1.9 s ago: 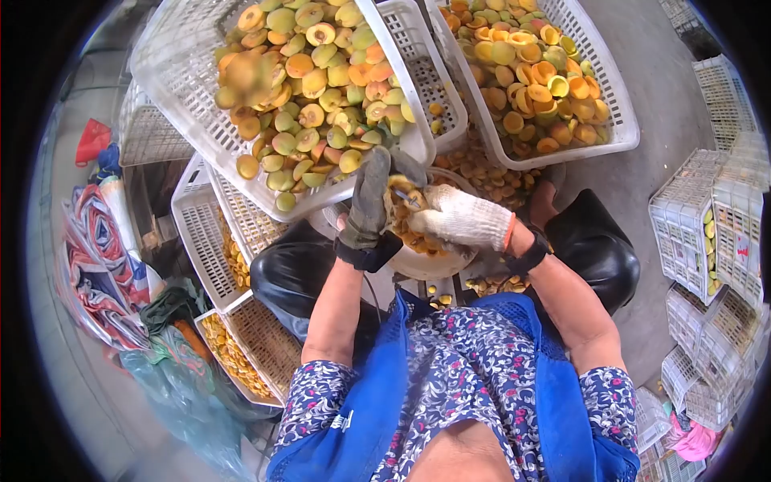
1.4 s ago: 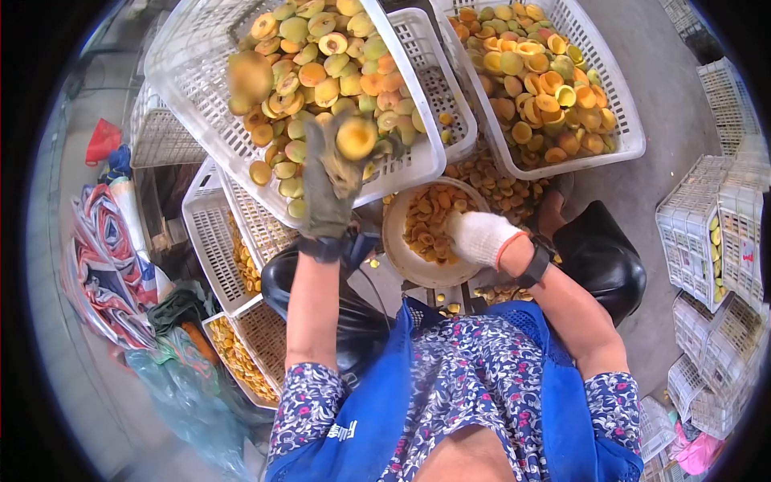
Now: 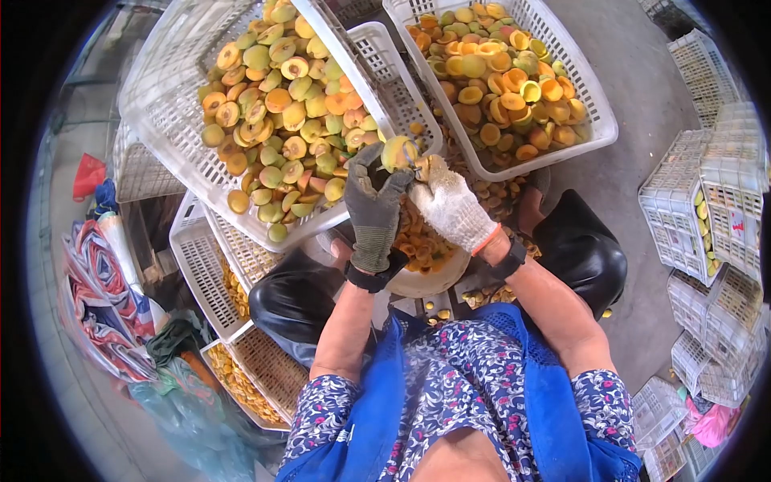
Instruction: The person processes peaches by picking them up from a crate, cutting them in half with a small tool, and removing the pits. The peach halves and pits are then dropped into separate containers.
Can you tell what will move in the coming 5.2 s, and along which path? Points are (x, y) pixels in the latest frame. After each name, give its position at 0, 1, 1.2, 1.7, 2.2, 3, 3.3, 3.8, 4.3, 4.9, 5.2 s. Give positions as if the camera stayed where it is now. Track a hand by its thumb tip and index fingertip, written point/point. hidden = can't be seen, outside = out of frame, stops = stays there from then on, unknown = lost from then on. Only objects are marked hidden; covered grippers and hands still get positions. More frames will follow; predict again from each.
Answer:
small metal pitting tool: (418, 165) (378, 199) (365, 194) (369, 211) (382, 240) (402, 239) (412, 222) (436, 215) (369, 195) (354, 196) (369, 202)
yellow-green peach half: (399, 153) (367, 188) (355, 182) (358, 197) (376, 227) (336, 49) hidden hidden hidden hidden hidden
yellow peach half: hidden hidden hidden hidden hidden hidden hidden (302, 176) (325, 184) (329, 182) (345, 194)
left hand: (405, 171)/(381, 151) (344, 173)/(370, 169) (340, 166)/(365, 168) (327, 162)/(360, 171) (369, 187)/(381, 214) (289, 118)/(302, 101) (341, 162)/(337, 148) (268, 187)/(304, 165) (289, 176)/(331, 160) (308, 183)/(328, 164) (317, 183)/(357, 170)
right hand: (425, 197)/(424, 192) (378, 229)/(377, 216) (367, 213)/(369, 208) (367, 227)/(369, 219) (383, 253)/(378, 259) (402, 257)/(407, 244) (417, 242)/(422, 226) (438, 235)/(440, 222) (386, 232)/(368, 219) (368, 230)/(363, 224) (367, 229)/(377, 219)

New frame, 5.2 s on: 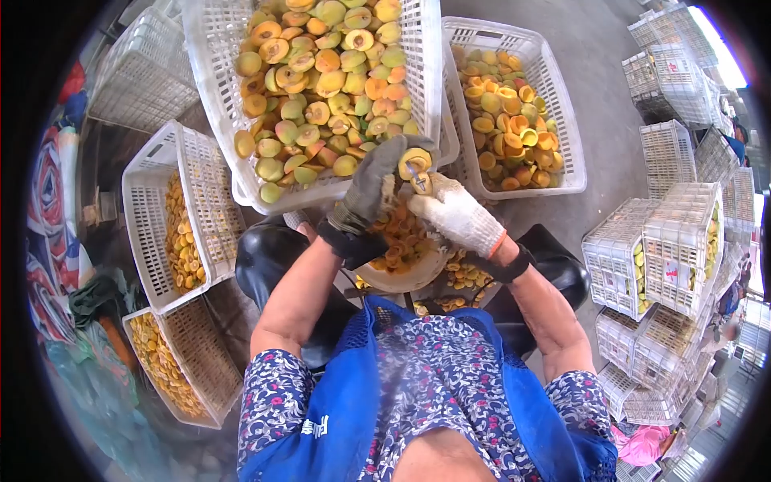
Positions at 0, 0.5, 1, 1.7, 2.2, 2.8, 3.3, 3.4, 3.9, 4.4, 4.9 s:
small metal pitting tool: (419, 180) (423, 204) (413, 226) (427, 202) (437, 185) (441, 187) (416, 214) (425, 218) (413, 240) (419, 223) (442, 172)
yellow peach half: (414, 163) (417, 190) (372, 181) hidden hidden hidden hidden hidden hidden hidden hidden
yellow-orange peach half: hidden hidden hidden hidden (415, 167) (439, 168) (433, 197) (424, 202) (453, 98) hidden hidden
yellow-green peach half: hidden hidden hidden hidden hidden hidden hidden hidden hidden (372, 120) (432, 152)
left hand: (400, 142)/(426, 147) (405, 150)/(429, 183) (358, 149)/(378, 170) (352, 159)/(344, 143) (403, 166)/(405, 153) (432, 170)/(428, 151) (427, 156)/(440, 184) (415, 161)/(430, 188) (383, 86)/(390, 75) (375, 124)/(367, 112) (429, 158)/(423, 144)
right hand: (415, 202)/(416, 198) (422, 221)/(424, 222) (419, 249)/(410, 236) (447, 259)/(443, 256) (436, 212)/(435, 204) (437, 205)/(435, 202) (415, 233)/(410, 229) (426, 236)/(420, 245) (421, 256)/(420, 250) (426, 238)/(422, 230) (440, 197)/(439, 185)

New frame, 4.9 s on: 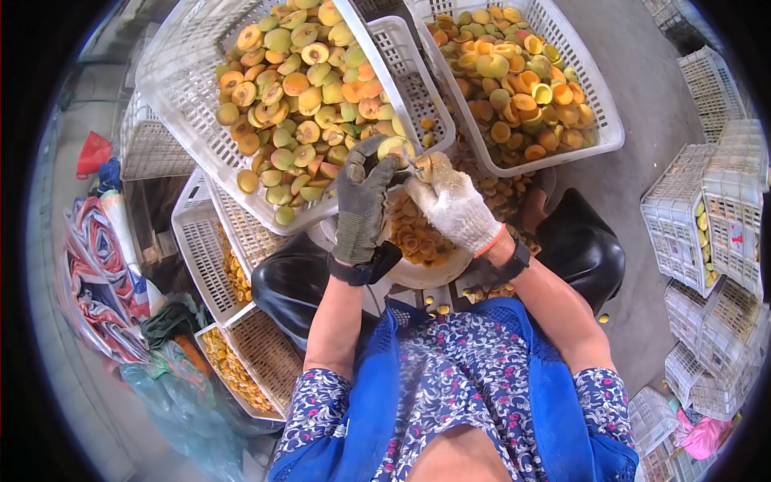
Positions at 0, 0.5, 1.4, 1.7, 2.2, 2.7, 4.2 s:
small metal pitting tool: (418, 166) (420, 170) (421, 170) (408, 184) (394, 229) (422, 228) (420, 192)
yellow-green peach half: (395, 151) (398, 156) (411, 153) (398, 171) (386, 216) (413, 75) hidden
left hand: (391, 159)/(386, 144) (377, 156)/(381, 146) (412, 164)/(406, 138) (360, 153)/(398, 144) (360, 176)/(385, 200) (370, 127)/(370, 115) (393, 183)/(405, 164)
right hand: (423, 194)/(417, 182) (419, 200)/(420, 191) (416, 193)/(415, 188) (408, 205)/(413, 198) (397, 249)/(395, 254) (426, 242)/(430, 237) (425, 226)/(422, 215)

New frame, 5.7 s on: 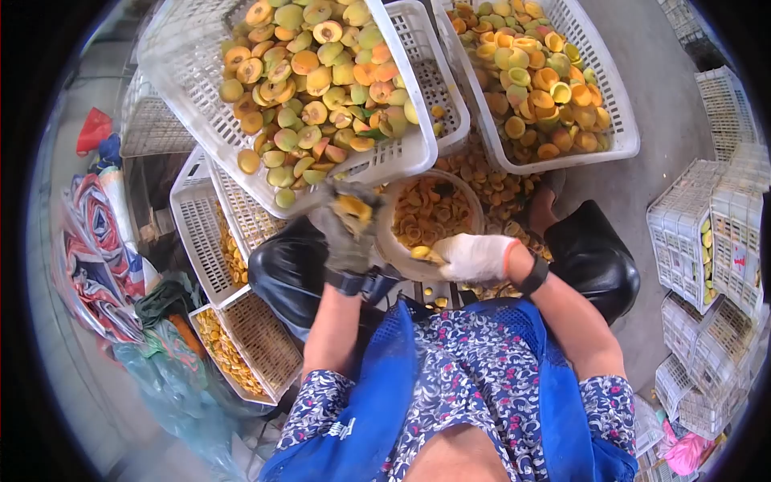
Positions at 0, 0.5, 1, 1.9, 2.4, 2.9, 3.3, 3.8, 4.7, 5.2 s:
small metal pitting tool: (434, 255) (429, 226) (426, 190) (430, 181) (440, 186) (425, 224) (444, 225) (433, 214) (445, 169) (436, 183)
yellow peach half: hidden hidden (407, 165) (419, 167) (432, 170) (416, 206) (387, 89) hidden hidden hidden
yellow peach half: hidden hidden hidden hidden hidden hidden hidden (417, 112) (429, 155) (427, 165)
left hand: (323, 181)/(352, 195) (359, 143)/(364, 133) (386, 150)/(404, 135) (391, 153)/(418, 146) (407, 149)/(440, 152) (389, 158)/(417, 193) (345, 88)/(356, 74) (408, 124)/(401, 99) (437, 184)/(426, 139) (400, 143)/(436, 147)
right hand: (449, 268)/(445, 262) (441, 246)/(441, 237) (425, 207)/(429, 191) (439, 215)/(435, 205) (443, 210)/(438, 193) (427, 241)/(419, 239) (448, 242)/(455, 237) (439, 236)/(440, 229) (455, 202)/(451, 195) (434, 204)/(431, 195)

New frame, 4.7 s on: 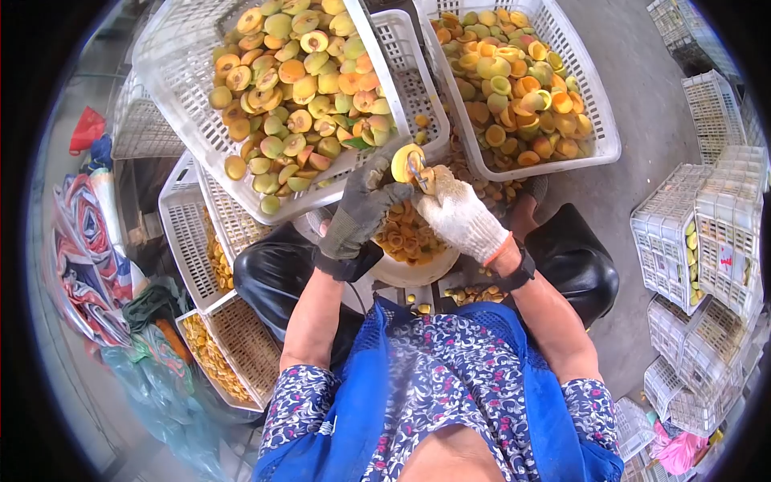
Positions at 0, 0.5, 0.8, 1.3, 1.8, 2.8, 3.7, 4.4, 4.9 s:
small metal pitting tool: (423, 176) (414, 189) (404, 218) (413, 233) (412, 226) (428, 214) (424, 221) (424, 172) (432, 193)
yellow peach half: (407, 163) (404, 173) (402, 197) (460, 77) hidden hidden hidden hidden hidden
left hand: (414, 191)/(404, 147) (378, 151)/(414, 155) (386, 164)/(416, 184) (366, 97)/(367, 83) (379, 129)/(363, 113) (370, 139)/(363, 136) (378, 109)/(376, 98) (381, 145)/(384, 124) (430, 91)/(434, 82)
right hand: (432, 209)/(429, 201) (412, 210)/(409, 202) (406, 240)/(402, 235) (425, 252)/(430, 246) (423, 242)/(427, 232) (432, 233)/(435, 222) (432, 236)/(435, 227) (425, 203)/(427, 192) (434, 210)/(443, 197)

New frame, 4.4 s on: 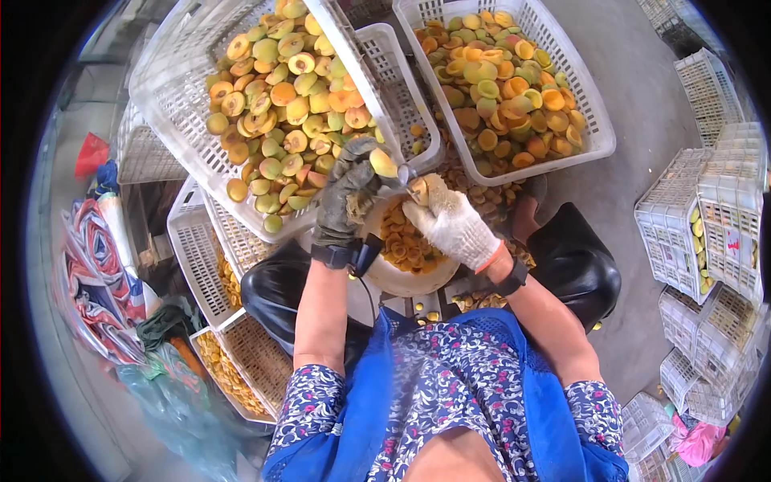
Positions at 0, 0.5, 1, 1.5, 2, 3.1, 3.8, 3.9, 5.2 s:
small metal pitting tool: (413, 184) (425, 204) (413, 204) (420, 203) (415, 204) (418, 210) (400, 180) (402, 182) (406, 251)
orange peach half: hidden hidden hidden hidden (339, 124) hidden (377, 168) (383, 168) (355, 179)
left hand: (367, 162)/(369, 141) (410, 105)/(413, 95) (344, 102)/(327, 92) (352, 104)/(334, 96) (335, 122)/(336, 116) (373, 127)/(366, 106) (348, 158)/(376, 147) (358, 160)/(381, 149) (338, 153)/(367, 162)
right hand: (416, 214)/(417, 203) (428, 219)/(436, 207) (423, 226)/(431, 219) (425, 221)/(434, 213) (424, 222)/(428, 213) (428, 222)/(428, 217) (411, 214)/(408, 208) (414, 215)/(412, 212) (406, 270)/(412, 264)

